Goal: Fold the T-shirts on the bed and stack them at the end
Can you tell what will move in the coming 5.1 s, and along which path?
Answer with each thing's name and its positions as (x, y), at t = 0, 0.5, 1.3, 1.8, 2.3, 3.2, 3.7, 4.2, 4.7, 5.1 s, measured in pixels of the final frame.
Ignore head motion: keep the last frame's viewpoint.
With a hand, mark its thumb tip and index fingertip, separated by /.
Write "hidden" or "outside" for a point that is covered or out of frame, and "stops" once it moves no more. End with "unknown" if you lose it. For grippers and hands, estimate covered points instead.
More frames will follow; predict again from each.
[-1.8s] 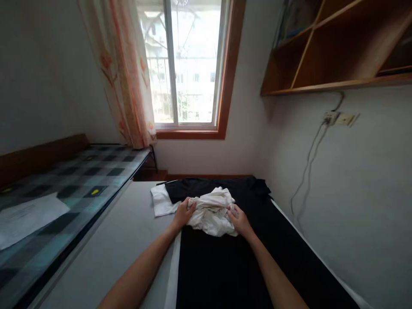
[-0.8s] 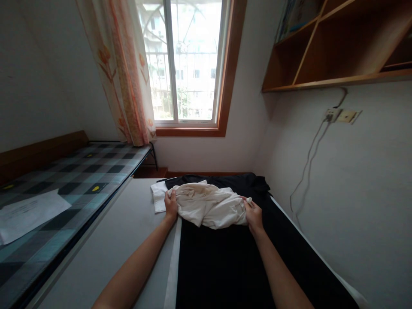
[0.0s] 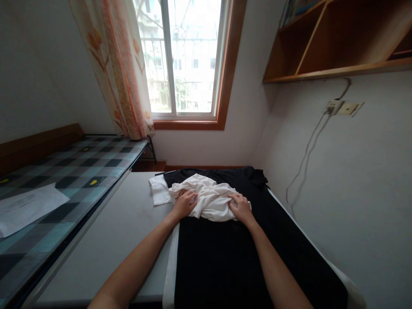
cream T-shirt: (210, 198) (209, 199) (209, 199) (209, 199) (209, 199) (209, 198) (207, 199) (198, 199) (202, 200) (203, 200)
left hand: (197, 199)/(201, 197) (190, 191)/(192, 191) (198, 201)/(199, 195) (195, 196)/(197, 196) (194, 196)/(196, 192) (197, 200)/(196, 197) (183, 186)/(184, 189) (130, 190)/(131, 187) (186, 195)/(188, 186) (178, 180)/(178, 186)
right hand: (230, 202)/(227, 197) (235, 196)/(233, 196) (231, 200)/(229, 194) (233, 199)/(232, 197) (236, 195)/(243, 189) (233, 196)/(235, 202) (232, 196)/(234, 202) (231, 197)/(230, 198) (233, 198)/(232, 198) (234, 194)/(240, 201)

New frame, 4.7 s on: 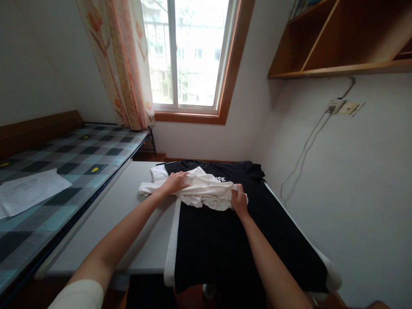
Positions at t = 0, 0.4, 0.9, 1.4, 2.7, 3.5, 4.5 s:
cream T-shirt: (203, 189) (205, 188) (199, 197) (200, 199) (218, 142) (230, 220) (222, 206)
left hand: (187, 183)/(190, 175) (181, 168)/(181, 174) (161, 202)/(164, 203) (160, 205)/(157, 202) (176, 141)/(177, 141) (182, 179)/(186, 173) (198, 160)/(197, 162)
right hand: (233, 188)/(231, 188) (234, 184)/(239, 191) (240, 220)/(245, 216) (240, 224)/(243, 222) (254, 141)/(255, 137) (253, 187)/(250, 176) (236, 164)/(235, 165)

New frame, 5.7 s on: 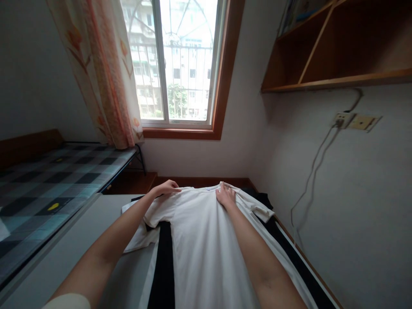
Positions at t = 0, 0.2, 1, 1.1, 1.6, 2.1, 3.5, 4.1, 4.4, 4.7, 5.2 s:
cream T-shirt: (211, 245) (209, 246) (221, 254) (221, 255) (221, 252) (223, 255) (231, 302) outside outside outside (216, 287)
left hand: (182, 193)/(177, 191) (178, 192)/(172, 194) (155, 202)/(154, 201) (155, 201)/(152, 201) (157, 199)/(154, 200) (153, 196)/(151, 197) outside outside outside outside/(158, 308) (182, 258)/(181, 237)
right hand: (218, 190)/(223, 183) (217, 189)/(222, 183) (257, 205)/(258, 204) (258, 202)/(258, 202) (265, 184)/(265, 179) (243, 211)/(245, 199) (307, 291)/(305, 302) outside/(318, 302) outside outside/(308, 288) (227, 252)/(229, 234)

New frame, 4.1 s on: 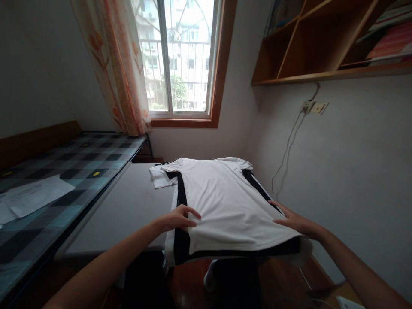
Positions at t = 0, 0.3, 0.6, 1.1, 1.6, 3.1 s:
cream T-shirt: (222, 203) (221, 205) (219, 205) stops
black printed T-shirt: (182, 239) (182, 239) (182, 239) (182, 239) (182, 239) (178, 218)
left hand: (199, 226)/(200, 220) (188, 234)/(189, 228) (185, 204)/(183, 204) (193, 190)/(191, 182) (183, 187)/(184, 180) (186, 186)/(182, 181)
right hand: (272, 220)/(266, 202) (282, 236)/(272, 212) (264, 207)/(263, 199) (220, 188)/(222, 182) (237, 191)/(238, 184) (236, 191)/(238, 184)

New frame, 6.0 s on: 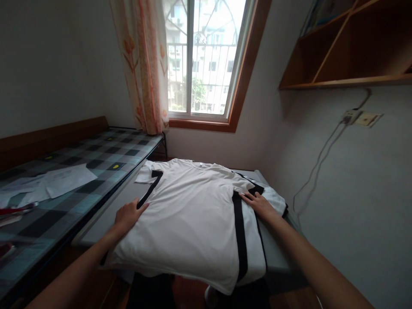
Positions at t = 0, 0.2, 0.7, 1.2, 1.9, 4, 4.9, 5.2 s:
cream T-shirt: (187, 215) (184, 216) (178, 215) (178, 216) (177, 214) (200, 197) (199, 183) (199, 182)
black printed T-shirt: (239, 225) (236, 228) (227, 239) (228, 240) (231, 237) (209, 232) (201, 206) (200, 202)
white T-shirt: (253, 235) (248, 238) (240, 250) (240, 252) (243, 245) (211, 247) (200, 218) (198, 214)
plain dark T-shirt: (261, 240) (258, 244) (252, 256) (253, 256) hidden (227, 258) (198, 227) (198, 222)
left hand: (148, 203)/(140, 205) (147, 200)/(137, 201) (141, 196)/(132, 195) (126, 207)/(116, 206) (126, 205)/(119, 211) unknown
right hand: (253, 203)/(239, 194) (255, 209)/(239, 199) (248, 226)/(237, 212) (231, 178)/(238, 181) (209, 169)/(215, 171) (259, 196)/(263, 192) (245, 185)/(250, 182) (244, 182)/(250, 180)

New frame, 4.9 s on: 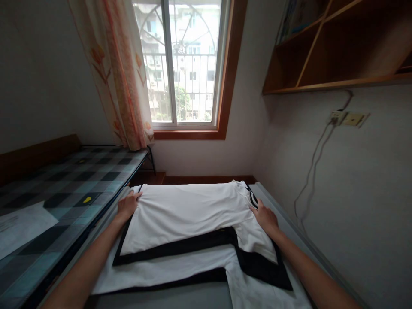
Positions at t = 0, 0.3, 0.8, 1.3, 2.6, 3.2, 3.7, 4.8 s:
black printed T-shirt: (203, 241) (200, 237) (197, 236) (194, 229) (187, 233) stops
white T-shirt: (203, 261) (200, 256) (197, 254) (193, 245) (185, 251) stops
plain dark T-shirt: (203, 277) (202, 269) (201, 267) (195, 258) (185, 264) stops
left hand: (137, 197)/(142, 193) (134, 196)/(130, 190) (135, 217)/(127, 204) (136, 212)/(139, 209) (123, 219)/(118, 208) (170, 211)/(170, 201) (156, 210)/(153, 201) (166, 214)/(167, 207)
right hand: (251, 206)/(256, 201) (249, 202)/(255, 198) (254, 210)/(257, 201) (248, 207)/(248, 200) (249, 219)/(248, 210) (223, 204)/(223, 196) (234, 206)/(237, 198) (238, 208)/(238, 202)

